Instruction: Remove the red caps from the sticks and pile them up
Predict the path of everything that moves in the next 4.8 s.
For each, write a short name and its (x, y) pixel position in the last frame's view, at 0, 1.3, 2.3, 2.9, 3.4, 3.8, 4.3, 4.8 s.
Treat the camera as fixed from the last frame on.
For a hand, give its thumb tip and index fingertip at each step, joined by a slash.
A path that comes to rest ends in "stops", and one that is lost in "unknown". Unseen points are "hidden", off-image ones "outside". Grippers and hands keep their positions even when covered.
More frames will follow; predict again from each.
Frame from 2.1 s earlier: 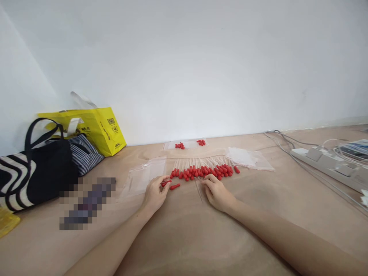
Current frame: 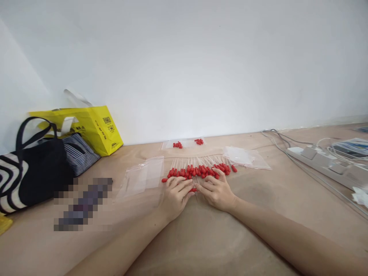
red rubber cap: (194, 189) (185, 190) (161, 186) hidden hidden hidden hidden hidden
red rubber cap: hidden hidden hidden hidden (176, 165) (191, 188) (194, 192) (195, 192)
clear glass stick: hidden hidden hidden hidden (182, 157) (200, 182) (202, 190) (202, 191)
left hand: (193, 192)/(196, 188) (183, 191)/(186, 192) (167, 186)/(166, 185) (190, 172)/(191, 167) (179, 169)/(182, 167) (182, 195)/(191, 193) (192, 196)/(197, 188) (192, 193)/(197, 192)
right hand: (203, 188)/(196, 188) (208, 185)/(204, 183) (202, 188)/(199, 189) (208, 197)/(201, 190) (208, 196)/(202, 189) (210, 190)/(200, 186) (208, 189)/(198, 186) (205, 191)/(199, 191)

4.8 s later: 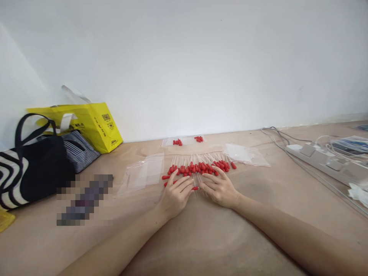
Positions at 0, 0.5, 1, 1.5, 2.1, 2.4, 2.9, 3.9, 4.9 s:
red rubber cap: (195, 189) (194, 190) (175, 180) (156, 175) hidden hidden hidden hidden hidden
clear glass stick: (201, 188) (200, 189) (205, 178) (205, 182) (202, 187) stops
red rubber cap: hidden hidden hidden hidden hidden (189, 165) (187, 179) (195, 183) (184, 182)
clear glass stick: hidden hidden hidden hidden hidden (191, 158) (198, 174) (201, 182) (206, 180)
left hand: (192, 189)/(197, 188) (187, 191)/(196, 192) (172, 181)/(175, 178) (161, 175)/(160, 175) (186, 171)/(186, 167) (192, 164)/(193, 164) (183, 183)/(186, 178) (192, 185)/(198, 180) (181, 183)/(184, 181)
right hand: (205, 187)/(198, 188) (203, 188)/(200, 189) (211, 182)/(205, 177) (212, 183)/(204, 179) (210, 183)/(206, 184) (214, 182)/(210, 184) (212, 181)/(204, 173) (203, 183)/(197, 180) (210, 181)/(206, 179)

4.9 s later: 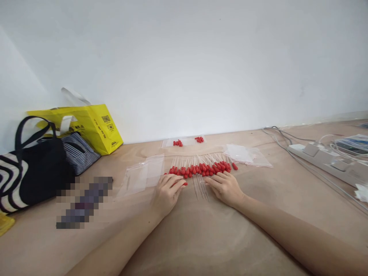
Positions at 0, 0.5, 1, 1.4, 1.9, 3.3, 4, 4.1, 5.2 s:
red rubber cap: (185, 184) (158, 176) (161, 180) hidden hidden hidden hidden hidden hidden
clear glass stick: (207, 182) (208, 182) (204, 186) (205, 189) (205, 189) hidden hidden hidden hidden
red rubber cap: hidden hidden hidden hidden hidden (173, 170) (182, 181) (185, 185) (193, 186)
clear glass stick: hidden hidden hidden hidden hidden hidden (194, 174) (197, 179) (200, 185)
left hand: (181, 185)/(185, 182) (159, 178)/(160, 176) (166, 181)/(164, 181) (165, 173)/(164, 176) (174, 168)/(169, 174) (175, 167)/(171, 172) (181, 181)/(179, 184) (184, 185)/(181, 189) (191, 186)/(195, 183)
right hand: (211, 182)/(207, 181) (216, 187)/(207, 185) (202, 196)/(203, 189) (209, 186)/(207, 184) (213, 181)/(220, 188) (197, 210)/(188, 177) (208, 190)/(204, 176) (207, 190)/(203, 176) (202, 184)/(196, 183)

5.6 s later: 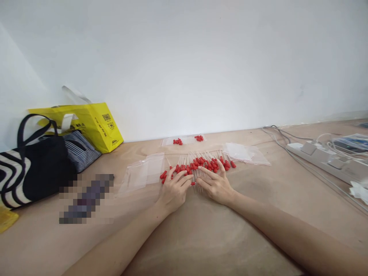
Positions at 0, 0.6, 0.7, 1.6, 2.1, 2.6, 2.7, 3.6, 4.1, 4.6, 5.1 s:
red rubber cap: (193, 184) (192, 184) (191, 184) (158, 170) hidden hidden hidden hidden hidden hidden hidden
clear glass stick: (199, 183) (198, 184) (198, 184) (205, 175) (202, 179) stops
red rubber cap: hidden hidden hidden (171, 169) (171, 169) (177, 172) (178, 173) (192, 182) stops
clear glass stick: hidden hidden hidden (168, 161) (168, 161) (170, 155) (170, 154) (198, 182) (198, 182) (198, 185) (198, 185)
left hand: (186, 184)/(193, 184) (188, 185)/(192, 186) (186, 185)/(189, 185) (160, 172)/(158, 171) (162, 169)/(162, 171) (173, 163)/(167, 163) (171, 160)/(168, 161) (192, 182)/(194, 179) (192, 183)/(194, 180) (191, 184)/(192, 186) (187, 184)/(192, 187)
right hand: (202, 182)/(197, 183) (203, 182)/(199, 184) (205, 180)/(200, 183) (207, 176)/(201, 175) (198, 186)/(199, 182) (208, 180)/(205, 179) (207, 180)/(204, 178) (204, 180)/(195, 177) (201, 182)/(196, 180) (200, 184)/(200, 184) (201, 183)/(200, 185)

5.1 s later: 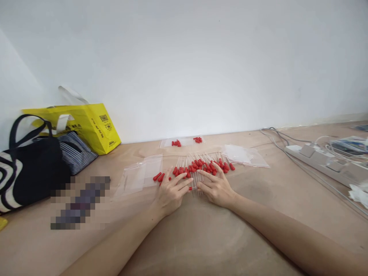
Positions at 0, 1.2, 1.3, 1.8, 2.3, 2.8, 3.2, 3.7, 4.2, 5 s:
red rubber cap: (190, 189) (159, 168) (160, 165) hidden hidden hidden hidden hidden hidden hidden
clear glass stick: (197, 189) (206, 179) (207, 179) (204, 181) (204, 184) hidden hidden hidden hidden hidden
red rubber cap: hidden hidden hidden hidden (179, 171) (181, 180) (190, 185) (190, 188) stops
clear glass stick: hidden hidden hidden hidden hidden (192, 175) (199, 184) (197, 187) stops
left hand: (186, 187)/(191, 190) (166, 168)/(160, 169) (167, 167)/(163, 169) (185, 177)/(182, 174) (183, 172)/(184, 171) (178, 183)/(180, 177) (185, 188)/(189, 186) (190, 187)/(193, 186) (190, 188)/(195, 187) (189, 190)/(195, 191)
right hand: (200, 186)/(199, 189) (215, 184)/(208, 183) (215, 184)/(208, 185) (208, 178)/(204, 180) (208, 180)/(203, 179) (204, 183)/(198, 176) (202, 184)/(197, 184) (200, 186)/(194, 185) (202, 186)/(197, 187) (201, 186)/(200, 188)

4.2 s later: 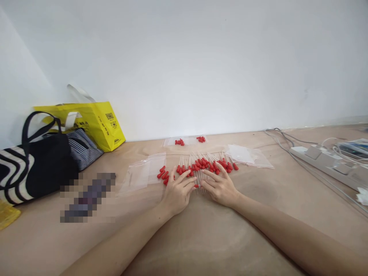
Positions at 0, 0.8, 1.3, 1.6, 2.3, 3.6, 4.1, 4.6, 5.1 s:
red rubber cap: (195, 186) (196, 186) (177, 172) (168, 166) hidden hidden hidden hidden hidden
clear glass stick: (201, 186) (202, 186) (212, 177) (211, 173) (209, 180) hidden hidden hidden hidden
red rubber cap: hidden hidden hidden hidden (178, 166) (192, 184) (193, 186) (194, 189) (193, 191)
clear glass stick: hidden hidden hidden hidden (179, 158) (199, 184) (199, 186) (199, 189) (200, 191)
left hand: (194, 186)/(199, 185) (193, 187)/(199, 188) (180, 174)/(182, 176) (171, 166)/(170, 164) (180, 165)/(178, 167) (191, 184)/(189, 186) (192, 186)/(196, 184) (188, 188)/(194, 191) (185, 189)/(192, 192)
right hand: (206, 184)/(200, 185) (205, 184)/(203, 186) (214, 178)/(210, 176) (222, 179)/(211, 173) (214, 182)/(209, 183) (203, 184)/(194, 181) (201, 186)/(197, 185) (203, 186)/(199, 189) (203, 186)/(201, 187)

